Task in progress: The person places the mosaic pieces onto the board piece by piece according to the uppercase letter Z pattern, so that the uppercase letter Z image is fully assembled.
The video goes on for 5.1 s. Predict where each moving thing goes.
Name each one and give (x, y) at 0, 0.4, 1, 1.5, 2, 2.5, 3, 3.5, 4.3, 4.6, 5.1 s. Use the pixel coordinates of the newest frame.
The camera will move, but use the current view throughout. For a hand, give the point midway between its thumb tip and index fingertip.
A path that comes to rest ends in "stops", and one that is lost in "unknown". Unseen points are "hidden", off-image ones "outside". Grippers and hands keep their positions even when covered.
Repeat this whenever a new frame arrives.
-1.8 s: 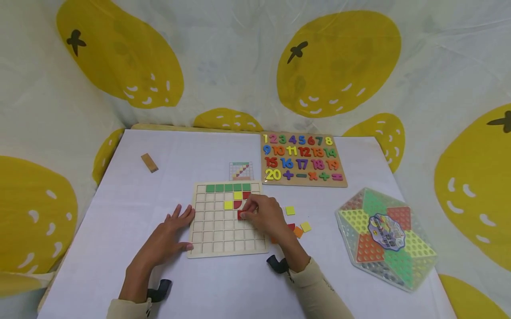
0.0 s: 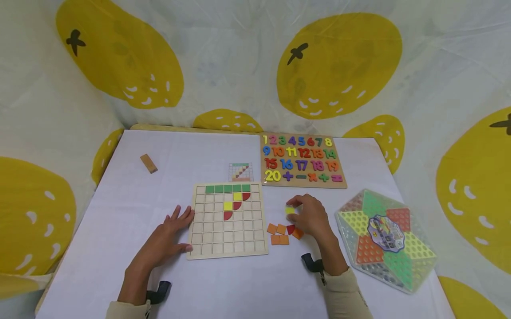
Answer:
yellow square tile: (290, 211) (289, 213) (261, 214) (228, 215) (218, 216) stops
red quarter-circle tile: (291, 229) (291, 229) (291, 229) (291, 229) (291, 229) (291, 229) (291, 228) (291, 228) (269, 215) (243, 220) (221, 226)
right hand: (293, 212) (293, 215) (266, 213) (235, 215) (223, 216) (229, 214) (273, 218) (295, 230) (272, 218) (247, 221) (224, 226)

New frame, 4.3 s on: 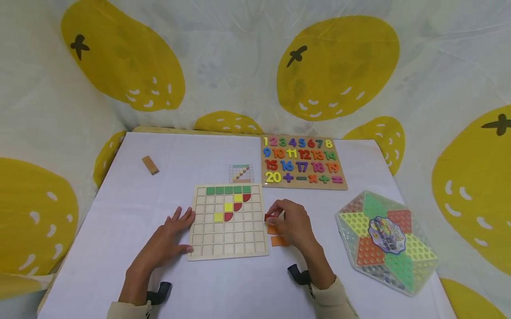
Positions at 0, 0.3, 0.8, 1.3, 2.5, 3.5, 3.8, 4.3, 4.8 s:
red quarter-circle tile: (269, 216) (243, 220) (221, 227) stops
yellow square tile: (305, 230) (305, 230) (305, 230) (305, 230) hidden (302, 225) (283, 219) (242, 224) (213, 228)
right hand: (272, 219) (247, 222) (224, 227) (220, 227) (290, 224) (308, 226) (288, 219) (248, 224) (219, 230)

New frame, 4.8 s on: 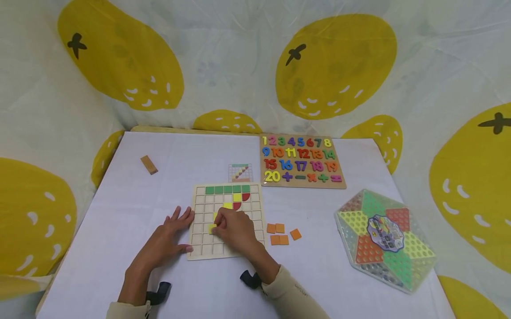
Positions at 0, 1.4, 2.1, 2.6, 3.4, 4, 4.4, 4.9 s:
orange square tile: (271, 228) (271, 228) (272, 228) (272, 228) (224, 234) (208, 237) stops
right hand: (218, 229) (214, 226) (273, 224) (275, 229) (230, 233) (214, 237) (212, 239) (229, 233)

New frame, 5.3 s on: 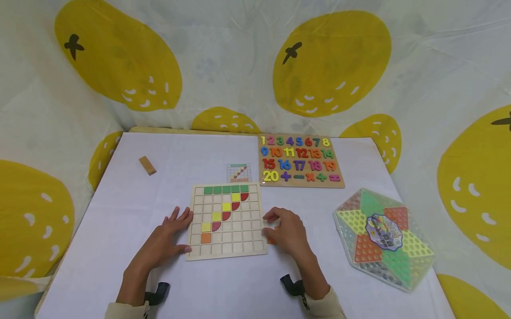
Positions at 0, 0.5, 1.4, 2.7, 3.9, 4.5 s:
orange square tile: (279, 230) (279, 230) (239, 231) (216, 238) stops
orange square tile: (272, 239) (272, 239) (272, 239) (272, 239) (272, 237) (241, 235)
right hand: (268, 226) (285, 232) (244, 231) (225, 236) (275, 238) (246, 236)

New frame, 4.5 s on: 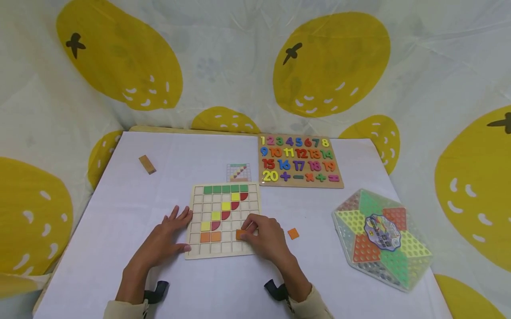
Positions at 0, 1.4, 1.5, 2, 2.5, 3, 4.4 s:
orange square tile: (240, 234) (226, 236) stops
orange square tile: hidden hidden hidden (278, 241) (261, 237) (237, 234) (236, 236)
right hand: (246, 235) (268, 235) (276, 235) (282, 243) (267, 237) (244, 235) (295, 234)

